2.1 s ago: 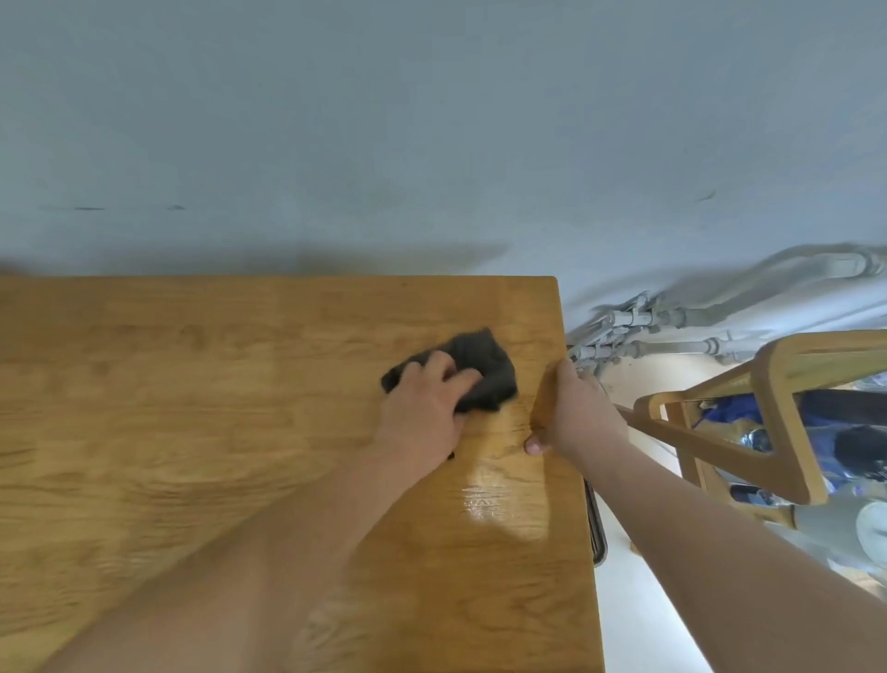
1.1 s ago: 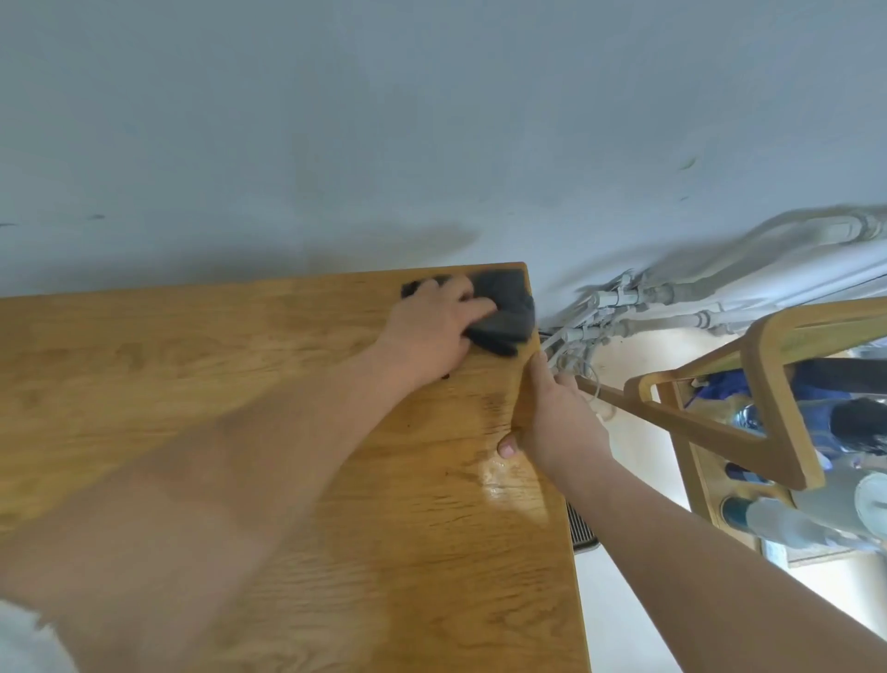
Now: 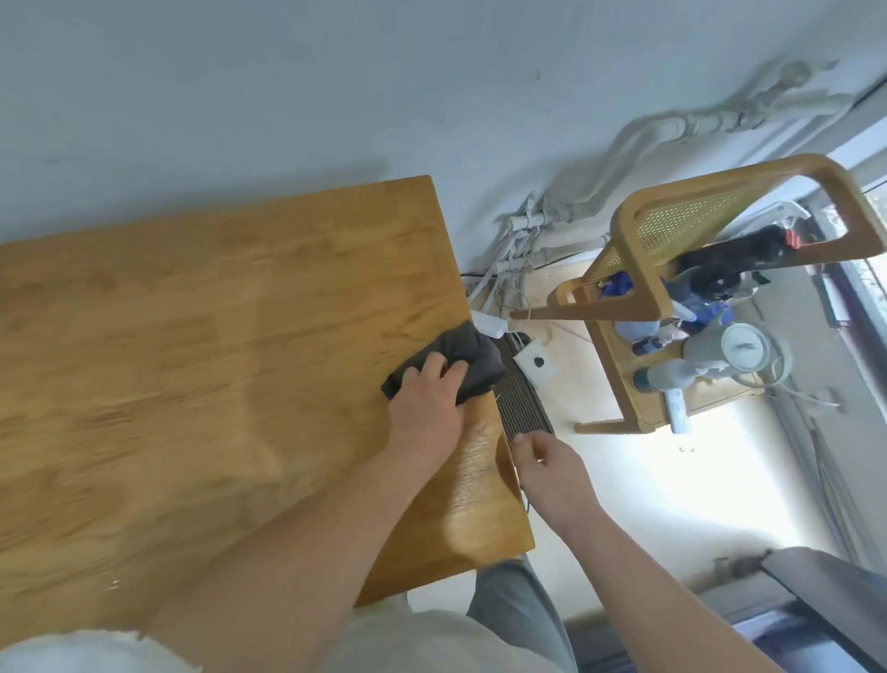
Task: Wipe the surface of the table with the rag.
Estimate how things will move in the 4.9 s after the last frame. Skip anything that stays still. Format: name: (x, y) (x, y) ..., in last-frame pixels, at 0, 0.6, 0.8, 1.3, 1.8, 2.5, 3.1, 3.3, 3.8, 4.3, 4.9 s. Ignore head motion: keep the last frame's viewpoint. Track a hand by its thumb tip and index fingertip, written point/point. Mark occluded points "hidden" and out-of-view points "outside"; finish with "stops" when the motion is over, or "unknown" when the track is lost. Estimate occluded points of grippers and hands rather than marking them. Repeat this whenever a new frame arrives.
dark gray and green rag: (448, 365) (527, 563) (522, 573) (442, 528) (383, 419) (427, 484) (312, 528) (459, 517) (388, 442) (407, 312) (414, 253)
left hand: (459, 399)/(460, 360) (527, 572)/(541, 558) (529, 568)/(533, 539) (443, 512)/(424, 475) (403, 467)/(416, 413) (437, 528)/(442, 487) (364, 546)/(335, 509) (499, 557)/(486, 513) (423, 474)/(415, 432) (433, 346)/(432, 313) (420, 284)/(433, 257)
right hand: (520, 434)/(521, 470) (581, 548)/(555, 526) (572, 552)/(520, 499) (465, 472)/(498, 480) (481, 485)/(492, 437) (537, 519)/(530, 512) (539, 540)/(526, 533) (547, 528)/(533, 527) (528, 466)/(527, 456) (489, 343)/(479, 331) (433, 289)/(449, 261)

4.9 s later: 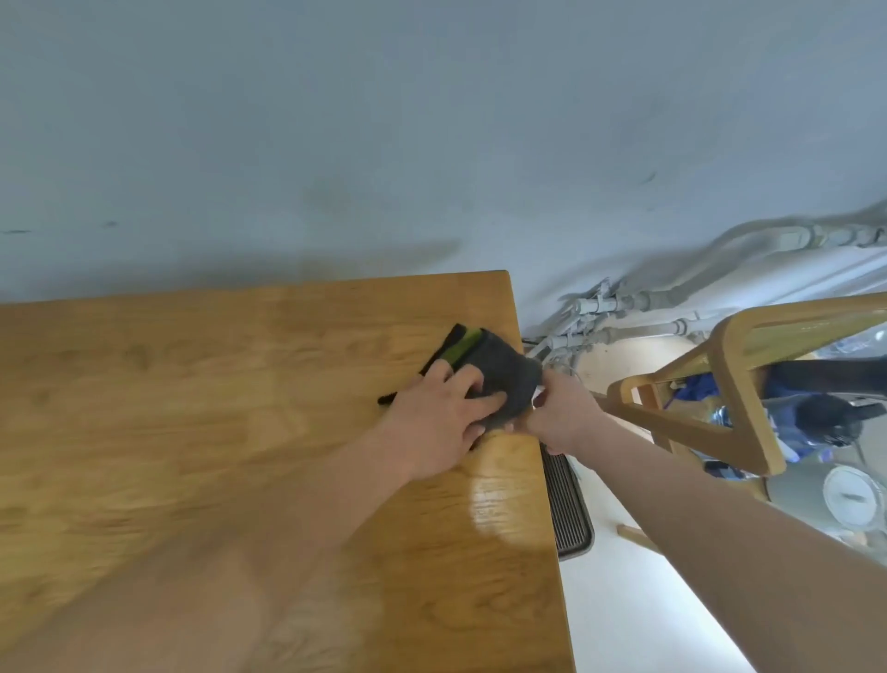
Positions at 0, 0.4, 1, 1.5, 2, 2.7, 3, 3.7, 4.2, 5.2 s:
dark gray and green rag: (485, 376) (467, 283) (410, 356) (460, 460) (453, 604) outside outside (212, 628) (253, 571) outside
left hand: (488, 418)/(506, 384) (487, 316)/(492, 286) (423, 402)/(432, 365) (456, 514)/(479, 476) outside/(481, 618) outside outside outside/(239, 626) (297, 623)/(287, 559) outside
right hand: (501, 422)/(521, 381) (504, 426)/(523, 391) (510, 424)/(519, 385) (521, 468)/(520, 441) (545, 621)/(553, 596) outside outside outside/(357, 664) (387, 657)/(389, 632) outside

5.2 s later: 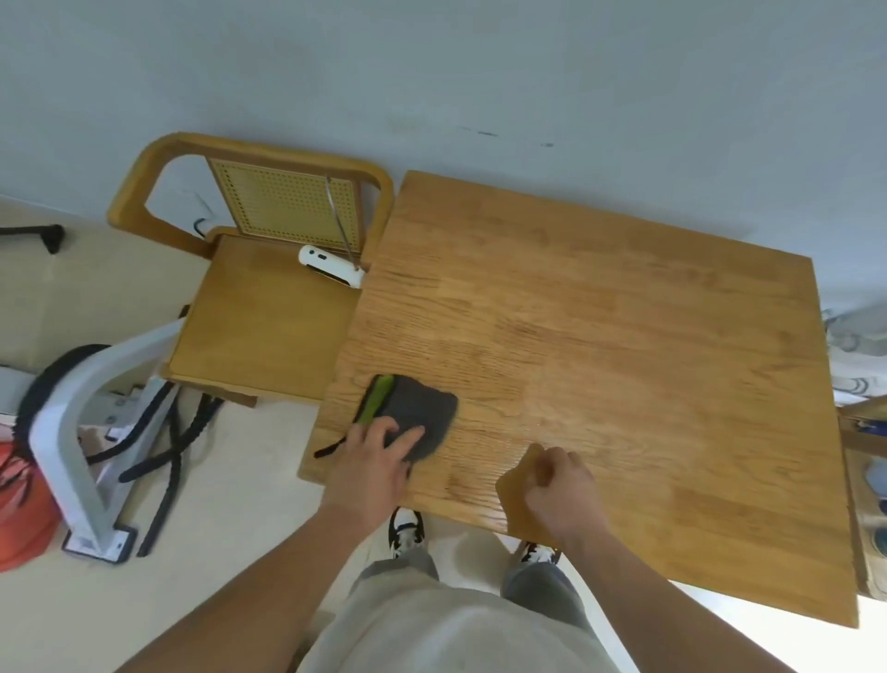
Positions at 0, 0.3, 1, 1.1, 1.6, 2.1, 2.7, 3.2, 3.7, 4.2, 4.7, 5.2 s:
dark gray and green rag: (406, 415) (399, 435) (506, 378) (487, 349) (544, 342) (530, 335) (399, 347) (377, 291) (413, 237) (419, 214) (526, 191) (394, 242)
left hand: (403, 464)/(414, 429) (412, 478)/(422, 441) (505, 415)/(520, 385) (508, 380)/(503, 349) (562, 381)/(563, 346) (394, 332)/(405, 315) (340, 311)/(353, 293) (305, 306)/(317, 290) (351, 272)/(364, 254) (412, 270)/(396, 228) (398, 286)/(393, 227) (371, 292)/(359, 239)
right hand: (533, 477)/(536, 463) (481, 463)/(483, 445) (596, 423)/(600, 400) (610, 417)/(610, 396) (609, 385)/(609, 360) (496, 348)/(520, 326) (411, 384)/(399, 352) (354, 324)/(365, 298) (416, 262)/(414, 239) (427, 243)/(419, 224) (508, 198)/(529, 187) (380, 279)/(381, 258)

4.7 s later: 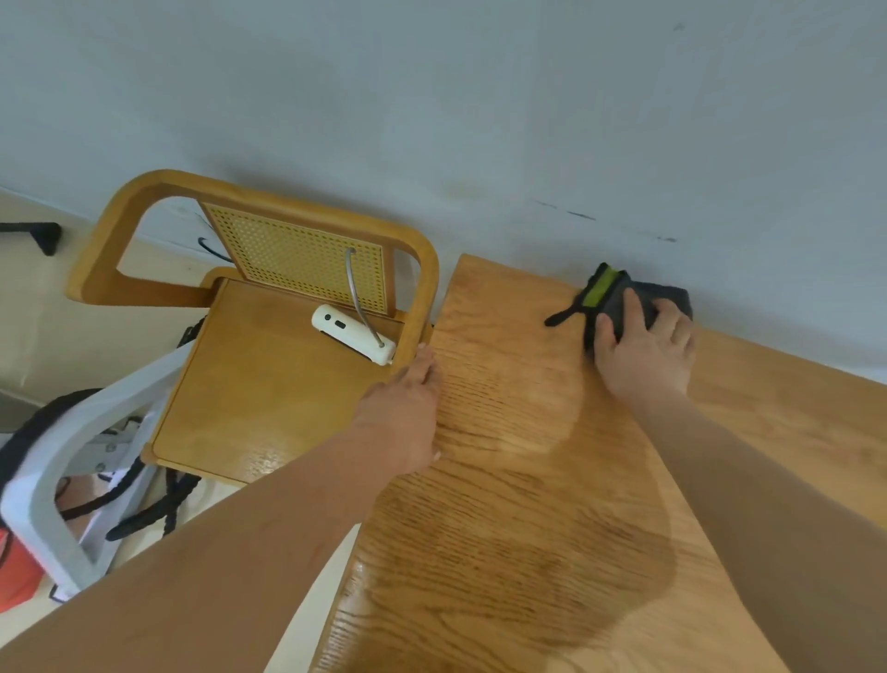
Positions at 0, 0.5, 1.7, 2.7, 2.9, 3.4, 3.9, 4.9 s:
dark gray and green rag: (632, 308) (438, 379) (842, 448) (849, 617) (618, 613) outside outside outside
left hand: (439, 447)/(437, 352) (400, 455)/(388, 366) (716, 467)/(724, 414) (627, 628)/(649, 583) (520, 663)/(548, 615) outside (228, 657)/(208, 633) outside/(302, 641)
right hand: (605, 319)/(633, 296) (415, 441)/(417, 398) (785, 471)/(812, 445) (765, 613)/(812, 596) (555, 662)/(594, 614) outside outside (419, 621)/(440, 551)

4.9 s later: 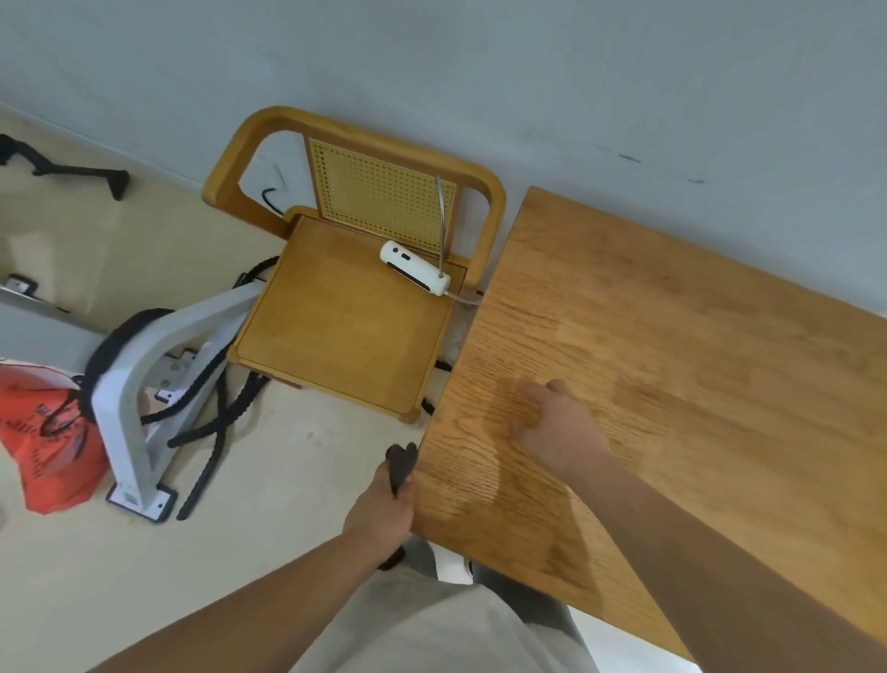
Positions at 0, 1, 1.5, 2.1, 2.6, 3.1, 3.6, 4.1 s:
dark gray and green rag: (399, 479) (530, 202) (587, 194) (640, 212) (617, 214) (645, 228) (768, 261) (850, 295)
left hand: (410, 471)/(401, 456) (537, 202)/(524, 193) (588, 195)/(586, 193) (639, 217)/(640, 217) (628, 240)/(644, 220) (635, 262)/(657, 240) (776, 265)/(762, 264) (879, 313)/(872, 305)
right hand: (508, 416)/(519, 381) (613, 303)/(626, 243) (613, 302)/(626, 239) (610, 300)/(625, 235) (622, 289)/(638, 244) (749, 328)/(777, 284) (859, 384)/(885, 324) (860, 391)/outside

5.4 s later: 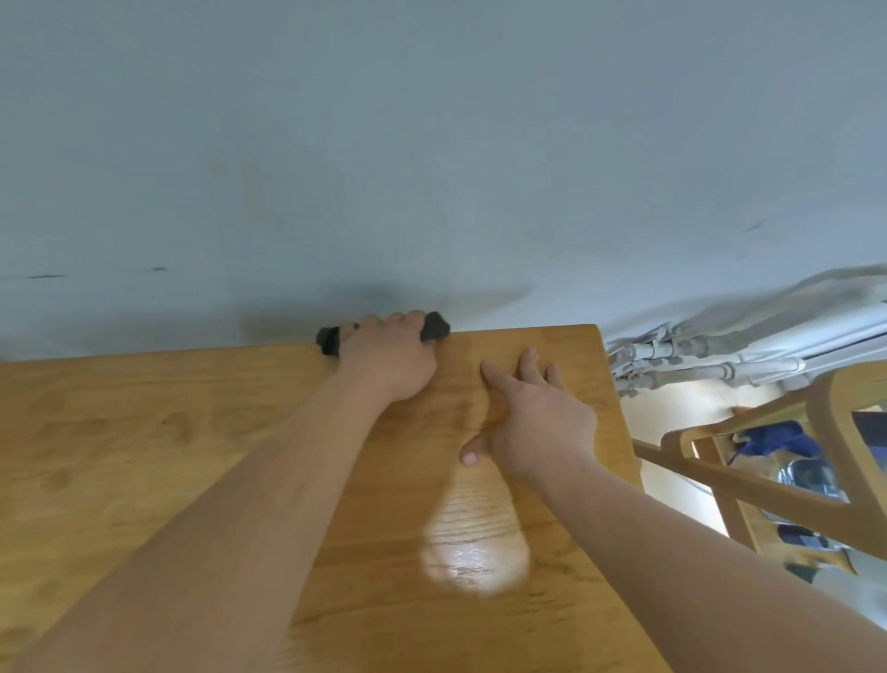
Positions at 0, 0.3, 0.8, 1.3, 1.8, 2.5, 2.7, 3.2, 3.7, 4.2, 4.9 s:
dark gray and green rag: (388, 330) (500, 327) (650, 460) (686, 634) (691, 670) outside outside outside outside outside outside
left hand: (425, 337)/(418, 318) (544, 337)/(539, 311) (676, 531)/(656, 524) outside outside outside outside outside outside outside outside
right hand: (458, 455)/(482, 355) (619, 387)/(595, 408) (744, 528)/(714, 533) outside outside outside outside outside outside outside outside

